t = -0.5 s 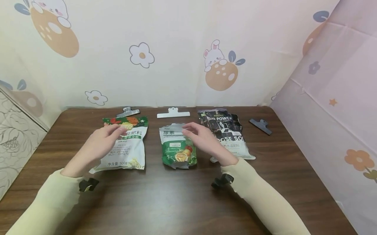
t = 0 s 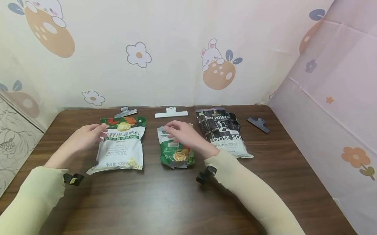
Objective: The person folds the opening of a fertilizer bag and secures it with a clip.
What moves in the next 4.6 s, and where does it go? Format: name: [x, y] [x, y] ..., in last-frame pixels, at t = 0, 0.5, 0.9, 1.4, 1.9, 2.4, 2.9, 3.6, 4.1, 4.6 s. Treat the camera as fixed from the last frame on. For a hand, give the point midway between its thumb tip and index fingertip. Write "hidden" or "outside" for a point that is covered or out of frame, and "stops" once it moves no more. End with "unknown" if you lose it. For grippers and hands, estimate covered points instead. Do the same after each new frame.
left hand: [110, 127] [101, 126] [101, 128] [105, 133] [106, 135] [105, 133] [103, 131] [99, 129] [96, 130] [94, 126]
right hand: [169, 128] [153, 124] [151, 124] [148, 126] [147, 126] [147, 126] [144, 126] [143, 128] [143, 127] [142, 124]

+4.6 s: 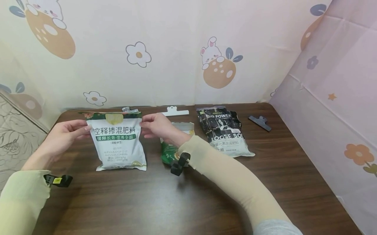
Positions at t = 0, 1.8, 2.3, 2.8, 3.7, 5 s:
white fertilizer bag with green top: [117, 143] [116, 135] [116, 135] [116, 135] [116, 135] [112, 141]
left hand: [95, 127] [86, 120] [77, 115] [88, 116] stops
right hand: [143, 123] [141, 121] [141, 121] [141, 122] [135, 108] [94, 120]

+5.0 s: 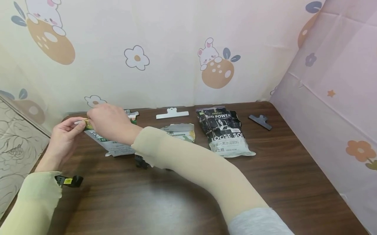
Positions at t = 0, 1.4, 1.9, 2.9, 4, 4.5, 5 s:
left hand: [89, 122] [92, 124] [92, 124] [91, 125] [91, 125] [85, 118] [109, 112]
right hand: [95, 124] [111, 123] [118, 123] [126, 124] [131, 123] stops

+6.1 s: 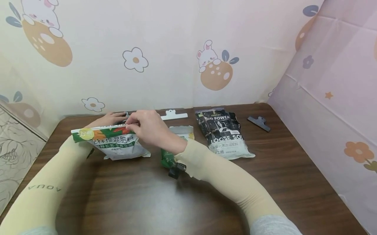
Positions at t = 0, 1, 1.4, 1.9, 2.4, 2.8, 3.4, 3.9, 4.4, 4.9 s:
black bag clip: [125, 117] [124, 119] [119, 121] [120, 121] [116, 123] [107, 120] [97, 117] [91, 111] [100, 120] [101, 126]
left hand: [129, 126] [125, 126] [125, 121] [121, 120] [118, 123] [109, 120] [98, 113] [90, 107] [103, 116] [106, 122]

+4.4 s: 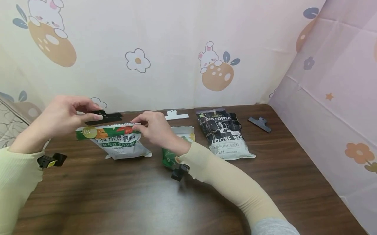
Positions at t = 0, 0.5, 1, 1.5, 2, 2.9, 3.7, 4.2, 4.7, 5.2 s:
black bag clip: [104, 117] [106, 123] [106, 123] [108, 127] [109, 126] [109, 125] [112, 116] [115, 113] stops
left hand: [105, 116] [108, 121] [109, 121] [113, 124] [115, 124] [104, 123] [106, 138] [110, 135] stops
right hand: [136, 127] [136, 128] [136, 127] [136, 127] [137, 127] [137, 129] [140, 135] [141, 141] stops

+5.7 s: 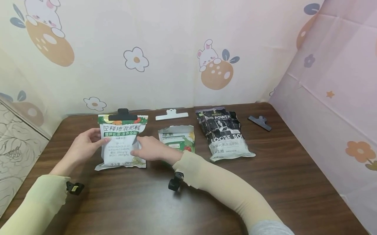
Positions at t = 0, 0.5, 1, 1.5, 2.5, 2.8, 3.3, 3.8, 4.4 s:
black bag clip: [123, 116] [124, 122] stops
left hand: [111, 135] [109, 140] [109, 140] [112, 128] [161, 126] [164, 123] [163, 130] [165, 133] [165, 133]
right hand: [138, 145] [137, 148] [137, 152] [141, 144] [191, 123] [201, 121] [202, 127] [197, 134] [198, 131]

